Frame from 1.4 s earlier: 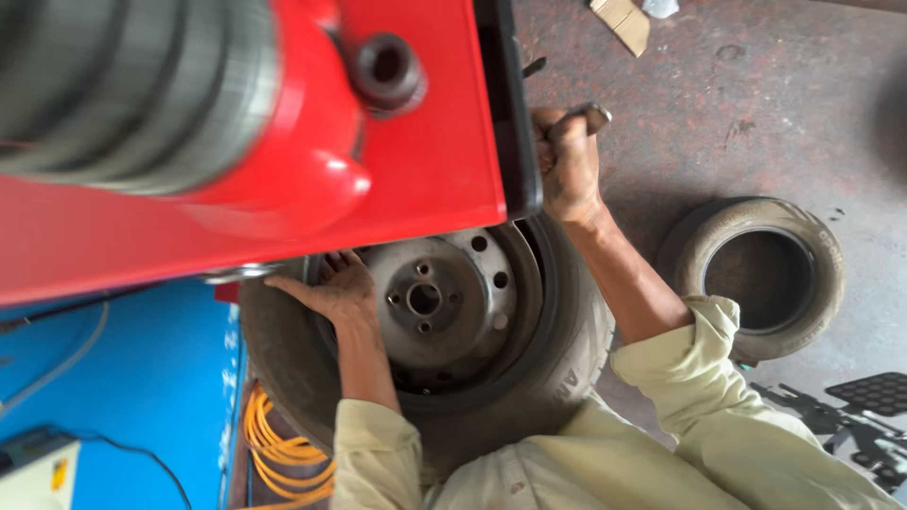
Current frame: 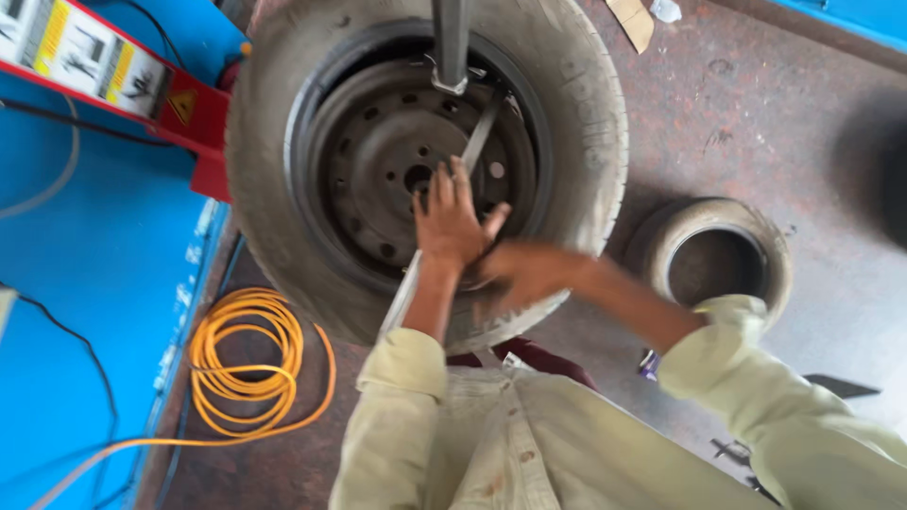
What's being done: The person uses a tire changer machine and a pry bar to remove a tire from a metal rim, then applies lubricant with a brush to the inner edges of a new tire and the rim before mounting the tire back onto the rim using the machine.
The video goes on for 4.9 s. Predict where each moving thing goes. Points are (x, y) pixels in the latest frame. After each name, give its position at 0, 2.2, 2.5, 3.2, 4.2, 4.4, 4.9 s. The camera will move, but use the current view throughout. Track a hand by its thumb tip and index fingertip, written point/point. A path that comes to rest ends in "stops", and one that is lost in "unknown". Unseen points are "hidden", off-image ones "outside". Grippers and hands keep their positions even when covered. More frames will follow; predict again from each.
worn Apollo car tire: (425, 163) (426, 156) (429, 152) (432, 144) (429, 171) (420, 169) (412, 206)
long steel pry bar: (445, 213) (384, 207) (377, 195) (356, 167) (225, 241) (257, 248) (510, 194)
dark steel wheel rim: (419, 177) (420, 162) (423, 154) (428, 145) (391, 196) stops
left hand: (505, 211)/(454, 162) (479, 135)/(425, 106) (474, 137)/(424, 106) (458, 142)/(423, 114) (339, 156)/(323, 170) (315, 132)/(299, 147) (471, 233)/(440, 202)
right hand: (488, 310)/(470, 280) (534, 4)/outside outside/(561, 5) outside/(560, 0) (479, 185)/(485, 145) (447, 207)/(451, 116) (588, 142)/(632, 144)

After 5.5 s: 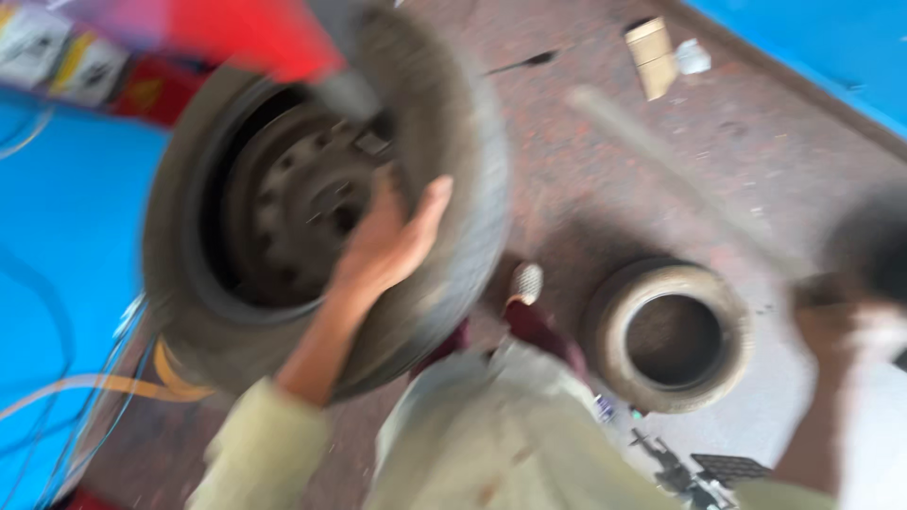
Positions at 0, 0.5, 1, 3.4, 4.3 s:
worn Apollo car tire: (323, 198) (243, 219) (231, 225) (348, 114) (301, 201)
long steel pry bar: (716, 205) (511, 207) (470, 203) hidden hidden
left hand: (437, 185)/(391, 169) (440, 173)/(348, 161) (474, 203)/(401, 174) (448, 136)/(431, 154) (453, 277)/(422, 293)
right hand: (786, 300)/(826, 290) (530, 229)/(540, 230) (474, 209)/(473, 220) unknown

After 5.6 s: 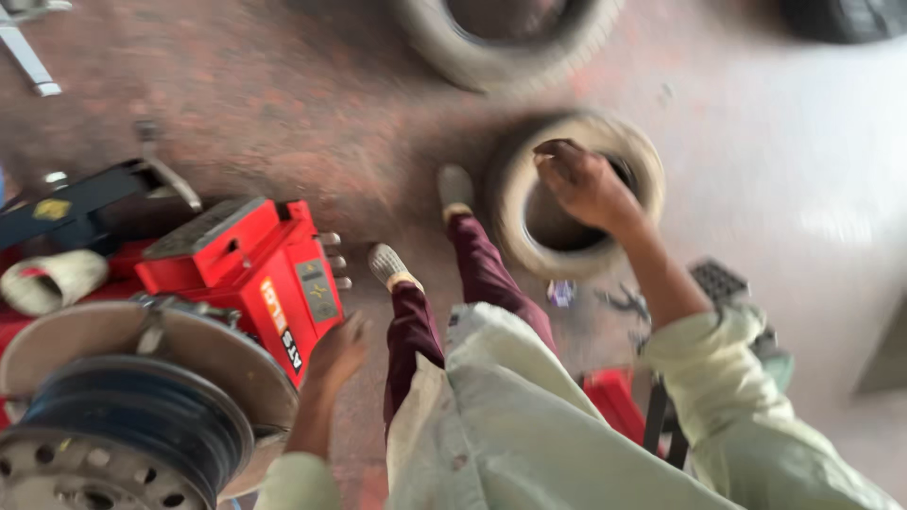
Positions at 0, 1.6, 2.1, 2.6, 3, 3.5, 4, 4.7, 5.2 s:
dark steel wheel rim: (120, 446) (120, 446) (120, 446) (196, 363) (209, 387) (221, 379) (229, 383) (232, 371) (233, 373)
small dark scrubbing pad: hidden hidden (503, 284) (340, 324) (330, 312) (339, 323) (354, 338) (350, 313) (347, 304)
round metal tire changer turntable: (156, 382) (156, 382) (156, 382) (156, 382) (156, 382) (156, 382) (156, 382) (156, 382) (304, 352)
left hand: (369, 319)/(362, 315) (432, 272)/(430, 270) (465, 317)/(458, 306) (298, 346)/(266, 331) (302, 354)/(259, 340) (283, 324)/(252, 312) (281, 323)/(252, 312) (286, 318)/(248, 306) (286, 320)/(251, 304)
right hand: (546, 176)/(541, 161) (592, 186)/(604, 183) (501, 278)/(500, 276) (328, 332)/(335, 331) (319, 320)/(326, 309) (329, 326)/(335, 311) (340, 330)/(348, 316) (342, 313)/(348, 299) (335, 302)/(340, 280)

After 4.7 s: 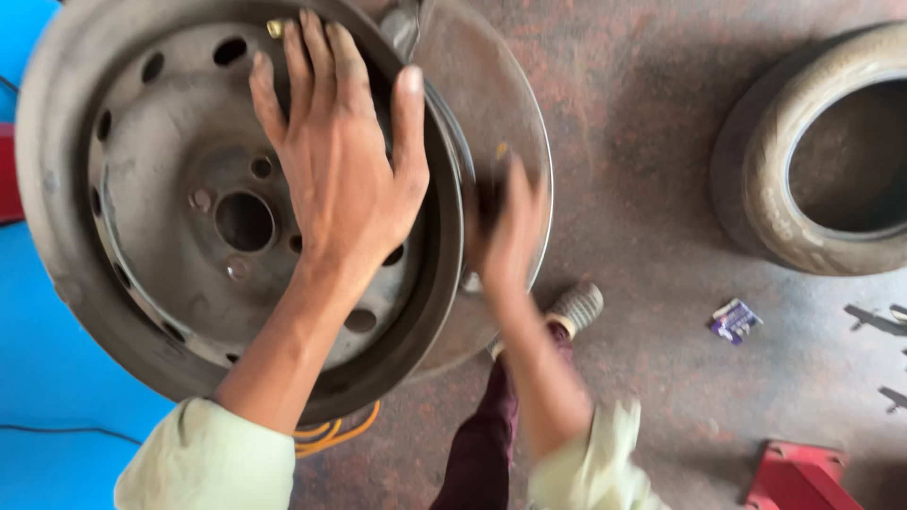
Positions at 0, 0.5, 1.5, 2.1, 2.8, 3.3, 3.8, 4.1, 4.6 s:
dark steel wheel rim: (247, 220) (239, 211) (225, 202) (199, 185) (189, 175) (188, 190) (191, 168) (182, 169) (165, 158)
small dark scrubbing pad: (489, 198) (489, 181) (442, 92) (481, 171) (468, 161) (445, 116) (443, 94) (426, 78) (458, 173)
round metal tire changer turntable: (439, 191) (435, 170) (422, 159) (392, 107) (372, 92) (375, 118) (375, 106) (378, 115) (367, 98)
left hand: (411, 85)/(333, 28) (410, 87)/(344, 13) (387, 86)/(337, 6) (371, 94)/(320, 7) (346, 80)/outside (371, 85)/(279, 4) (372, 49)/outside (356, 51)/outside (360, 54)/outside
right hand: (475, 193)/(497, 167) (469, 170)/(496, 127) (429, 102)/(445, 94) (446, 162)/(463, 151) (436, 142)/(453, 120) (422, 132)/(438, 110) (423, 114)/(434, 90) (418, 110)/(442, 82) (436, 149)/(461, 108)

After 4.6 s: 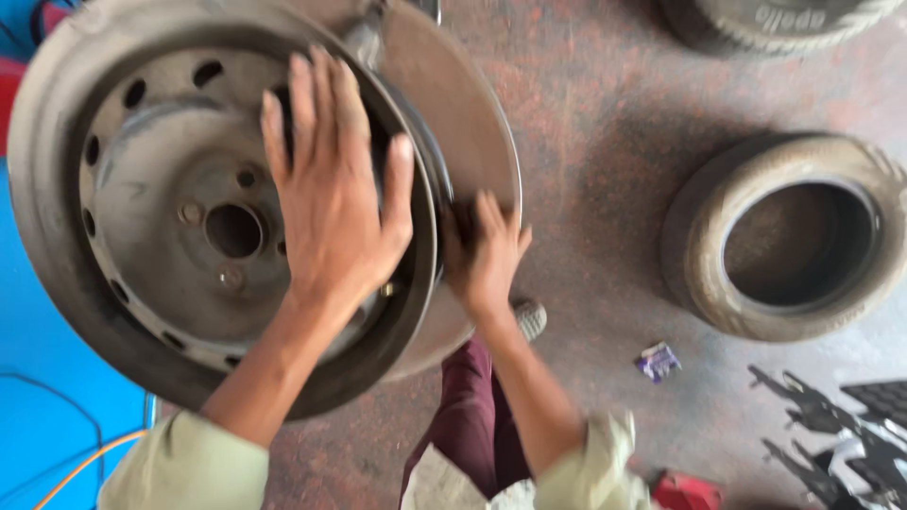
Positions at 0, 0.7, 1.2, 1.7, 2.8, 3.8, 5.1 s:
dark steel wheel rim: (232, 224) (250, 241) (259, 243) (252, 224) (248, 225) (246, 213) (262, 209)
small dark scrubbing pad: (468, 227) (476, 230) (460, 146) (483, 213) (479, 239) (471, 260) (477, 163)
round metal tire changer turntable: (411, 184) (423, 203) (439, 214) (431, 189) (424, 190) (425, 190) (429, 184)
left hand: (409, 144)/(344, 63) (404, 128)/(322, 46) (412, 130)/(325, 50) (419, 138)/(339, 46) (415, 137)/(332, 54) (423, 110)/(325, 31) (416, 132)/(359, 42)
right hand: (450, 202)/(478, 170) (452, 212)/(480, 183) (446, 158)/(469, 137) (456, 192)/(481, 168) (460, 207)/(484, 187) (455, 222)/(491, 193) (454, 170)/(486, 140)

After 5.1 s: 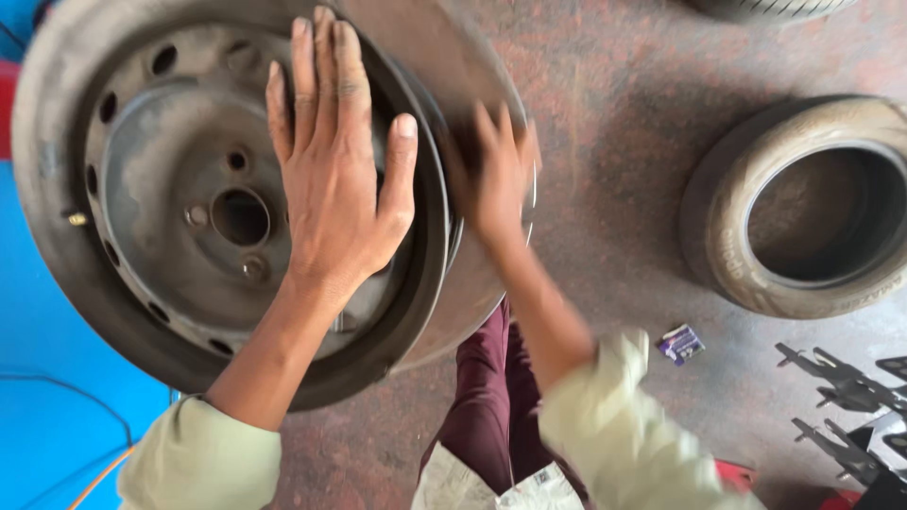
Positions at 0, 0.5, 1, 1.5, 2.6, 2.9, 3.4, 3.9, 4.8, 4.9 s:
dark steel wheel rim: (240, 213) (237, 225) (231, 222) (218, 219) (222, 202) (224, 193) (238, 211) (212, 223) (230, 223) (222, 230)
small dark scrubbing pad: (472, 149) (481, 215) (462, 153) (469, 235) (476, 181) (479, 212) (473, 140) (473, 209) (457, 119) (468, 173)
round metal tire changer turntable: (418, 177) (418, 177) (415, 183) (407, 167) (413, 159) (416, 149) (415, 176) (397, 170) (421, 183) (413, 177)
left hand: (401, 121)/(333, 26) (399, 100)/(317, 11) (394, 103)/(306, 18) (378, 82)/outside (375, 95)/(292, 3) (377, 87)/outside (403, 122)/(326, 31) (372, 95)/outside (357, 98)/(271, 16) (359, 99)/(270, 13)
right hand: (448, 156)/(480, 123) (456, 185)/(486, 149) (436, 161)/(465, 128) (447, 198)/(476, 170) (455, 180)/(487, 146) (456, 180)/(489, 151) (458, 155)/(480, 116) (445, 189)/(472, 154) (441, 140)/(457, 100) (439, 159)/(456, 123)

